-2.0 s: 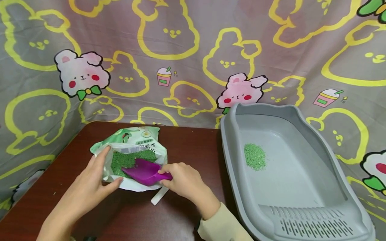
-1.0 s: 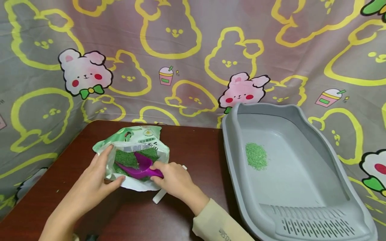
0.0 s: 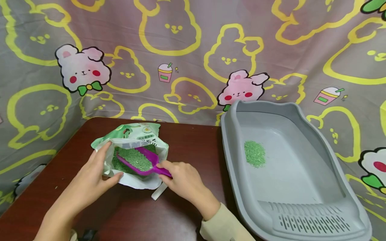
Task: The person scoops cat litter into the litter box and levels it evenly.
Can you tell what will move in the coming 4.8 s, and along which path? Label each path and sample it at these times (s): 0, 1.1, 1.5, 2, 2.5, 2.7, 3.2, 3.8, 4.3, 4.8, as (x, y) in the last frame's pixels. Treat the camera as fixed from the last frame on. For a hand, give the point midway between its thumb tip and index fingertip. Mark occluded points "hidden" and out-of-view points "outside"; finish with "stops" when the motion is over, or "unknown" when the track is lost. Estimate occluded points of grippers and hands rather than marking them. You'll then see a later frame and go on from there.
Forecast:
purple plastic litter scoop: (145, 165) (150, 167) (154, 167) (159, 165) (162, 165) (163, 164) (169, 160) (185, 157) (203, 153) (222, 145)
right hand: (158, 172) (167, 177) (172, 178) (176, 178) (180, 178) (182, 178) (188, 177) (204, 174) (221, 173) (243, 166)

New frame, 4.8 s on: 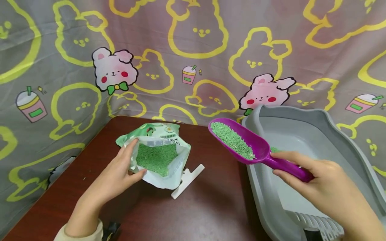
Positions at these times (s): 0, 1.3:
purple plastic litter scoop: (250, 146) (298, 142)
right hand: (273, 169) (320, 157)

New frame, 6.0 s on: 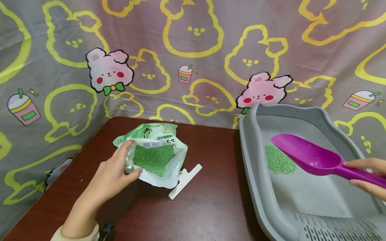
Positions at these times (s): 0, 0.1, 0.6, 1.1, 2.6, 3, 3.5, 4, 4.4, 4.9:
purple plastic litter scoop: hidden (315, 158) (285, 156) (257, 154) (176, 170) (172, 168) (175, 165) (180, 167) (177, 165) (172, 164)

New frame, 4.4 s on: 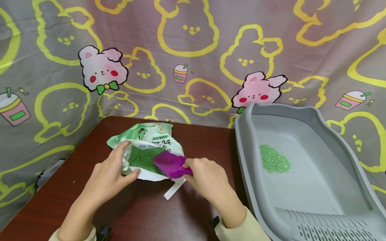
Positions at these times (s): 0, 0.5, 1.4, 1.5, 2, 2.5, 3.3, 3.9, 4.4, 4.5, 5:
purple plastic litter scoop: (173, 165) (168, 164) (161, 162) (163, 164) (163, 169) (162, 167) (164, 167) (165, 164) (168, 160) (170, 158) (180, 146)
right hand: (188, 176) (179, 171) (169, 167) (170, 169) (176, 176) (178, 177) (182, 179) (184, 176) (188, 174) (189, 172) (200, 162)

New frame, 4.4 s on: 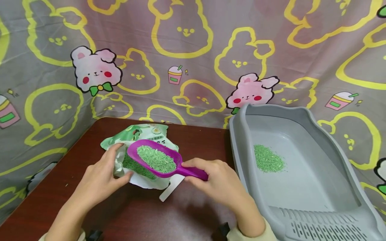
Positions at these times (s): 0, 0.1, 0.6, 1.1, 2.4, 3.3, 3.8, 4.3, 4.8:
purple plastic litter scoop: (163, 161) (165, 159) (175, 146) (194, 141) (240, 128) (279, 134) (287, 137) (287, 141) (285, 143)
right hand: (183, 174) (184, 172) (195, 163) (215, 157) (259, 143) (298, 148) (306, 149) (304, 150) (300, 150)

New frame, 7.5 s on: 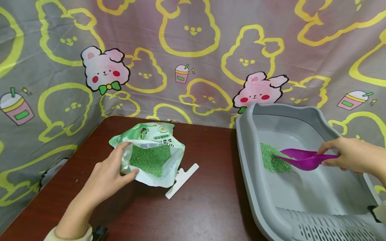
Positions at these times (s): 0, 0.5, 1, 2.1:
right hand: (320, 163) (326, 166) (328, 165) (322, 166)

